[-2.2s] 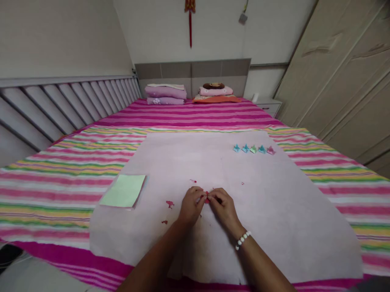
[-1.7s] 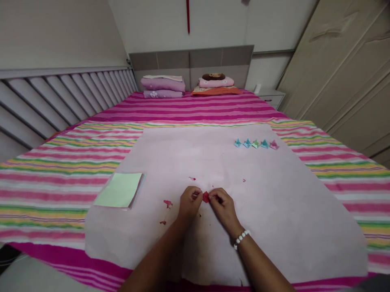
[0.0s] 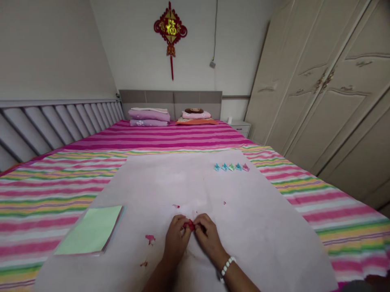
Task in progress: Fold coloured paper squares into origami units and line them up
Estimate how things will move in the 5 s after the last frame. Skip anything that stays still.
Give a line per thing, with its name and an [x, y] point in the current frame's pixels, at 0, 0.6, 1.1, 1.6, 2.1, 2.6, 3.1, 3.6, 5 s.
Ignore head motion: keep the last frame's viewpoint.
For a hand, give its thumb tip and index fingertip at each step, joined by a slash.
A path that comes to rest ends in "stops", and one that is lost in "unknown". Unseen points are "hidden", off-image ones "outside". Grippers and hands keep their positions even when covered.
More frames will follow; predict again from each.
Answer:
red origami unit: [190, 225] [200, 191] [209, 167] stops
left hand: [187, 225]/[192, 222] [180, 245]/[184, 235] unknown
right hand: [199, 226]/[193, 227] [207, 197]/[203, 198] [208, 166]/[209, 162] [203, 180]/[203, 177] [190, 241]/[192, 226] stops

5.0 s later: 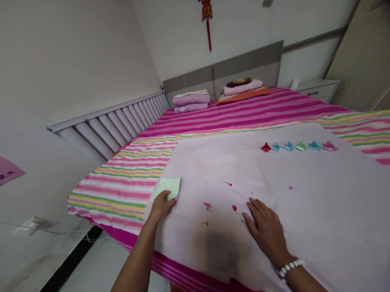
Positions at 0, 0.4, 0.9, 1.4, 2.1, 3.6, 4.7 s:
light green paper square: [166, 189] [163, 185] [178, 181] [239, 227] [256, 237] [233, 234] [257, 262]
left hand: [173, 198]/[171, 192] [164, 190]/[163, 190] [160, 187]/[159, 184] [214, 234]/[223, 234] [236, 252]/[237, 247] [252, 253]/[251, 247] [245, 256]/[246, 242]
right hand: [246, 214]/[246, 204] [246, 214]/[246, 204] [246, 212]/[244, 204] [260, 235]/[262, 189] [282, 257]/[286, 260] [256, 256]/[263, 264] [264, 248]/[263, 219]

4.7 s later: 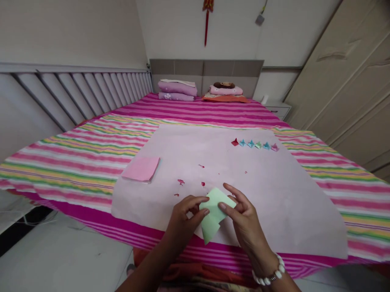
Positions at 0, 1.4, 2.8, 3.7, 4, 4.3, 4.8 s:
left hand: [206, 211]/[209, 201] [205, 209]/[204, 208] [201, 197]/[199, 211] [202, 201]/[197, 212] [205, 200]/[200, 210] [204, 201]/[197, 216] [206, 203]/[199, 219]
right hand: [220, 202]/[223, 186] [207, 209]/[207, 214] [217, 197]/[217, 212] [211, 203]/[211, 204] [207, 202]/[209, 207] [215, 196]/[213, 209] [218, 199]/[219, 183]

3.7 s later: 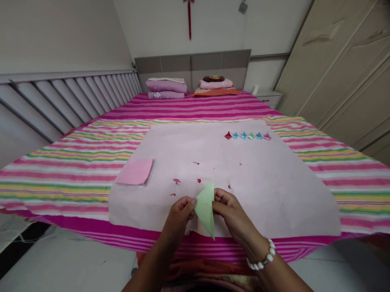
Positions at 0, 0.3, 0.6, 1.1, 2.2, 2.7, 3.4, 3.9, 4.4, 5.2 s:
light green paper square: [206, 208] [206, 207] [205, 209] [207, 211] [209, 209] [205, 208] [203, 210] [202, 209] [207, 212] [212, 196]
left hand: [197, 198]/[193, 210] [200, 198]/[197, 208] [199, 199]/[193, 214] [201, 200]/[195, 217] [202, 199]/[200, 207] [206, 206]/[202, 193] [198, 208]/[203, 194] [195, 198]/[202, 195] [205, 199]/[204, 197] [209, 206]/[208, 212]
right hand: [205, 200]/[206, 200] [202, 200]/[205, 204] [209, 192]/[209, 205] [212, 195]/[212, 179] [206, 206]/[204, 196] [207, 205]/[197, 198] [213, 205]/[202, 199] [214, 212]/[205, 194] [203, 205]/[209, 210] [211, 195]/[211, 196]

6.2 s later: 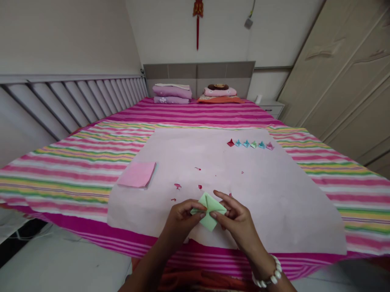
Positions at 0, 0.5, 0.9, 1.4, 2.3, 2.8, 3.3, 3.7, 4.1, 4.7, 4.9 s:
left hand: [206, 214]/[207, 212] [206, 216]/[206, 213] [210, 221]/[209, 215] [206, 216]/[212, 209] [206, 214]/[205, 213] [201, 206]/[193, 192] [205, 217]/[206, 212] [211, 224]/[214, 226] [207, 212]/[208, 209] [202, 212]/[209, 213] [205, 212]/[206, 214]
right hand: [212, 212]/[213, 191] [213, 213]/[211, 197] [214, 213]/[212, 197] [213, 213]/[212, 198] [215, 215]/[211, 215] [212, 209]/[216, 187] [222, 207]/[214, 191] [213, 220]/[213, 217] [211, 215]/[212, 211] [219, 215]/[219, 212] [219, 216]/[216, 216]

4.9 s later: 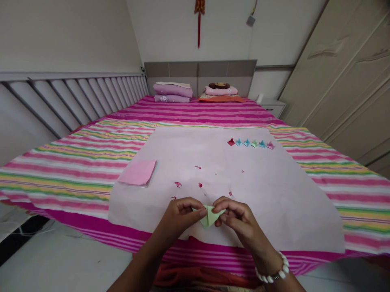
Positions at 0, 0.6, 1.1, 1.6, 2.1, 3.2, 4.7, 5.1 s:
light green paper square: [211, 216] [207, 210] [213, 214] [213, 214] [211, 205] [204, 207] [214, 210] [215, 212]
left hand: [204, 210]/[206, 212] [213, 218]/[208, 214] [209, 215]/[205, 222] [206, 215]/[204, 220] [214, 208]/[216, 202] [204, 209]/[208, 195] [212, 219]/[208, 194] [207, 202]/[212, 203]
right hand: [219, 214]/[216, 213] [210, 207]/[214, 213] [215, 203]/[216, 212] [213, 209]/[210, 209] [212, 206]/[208, 207] [213, 211]/[203, 201] [218, 207]/[210, 202] [217, 208]/[209, 208]

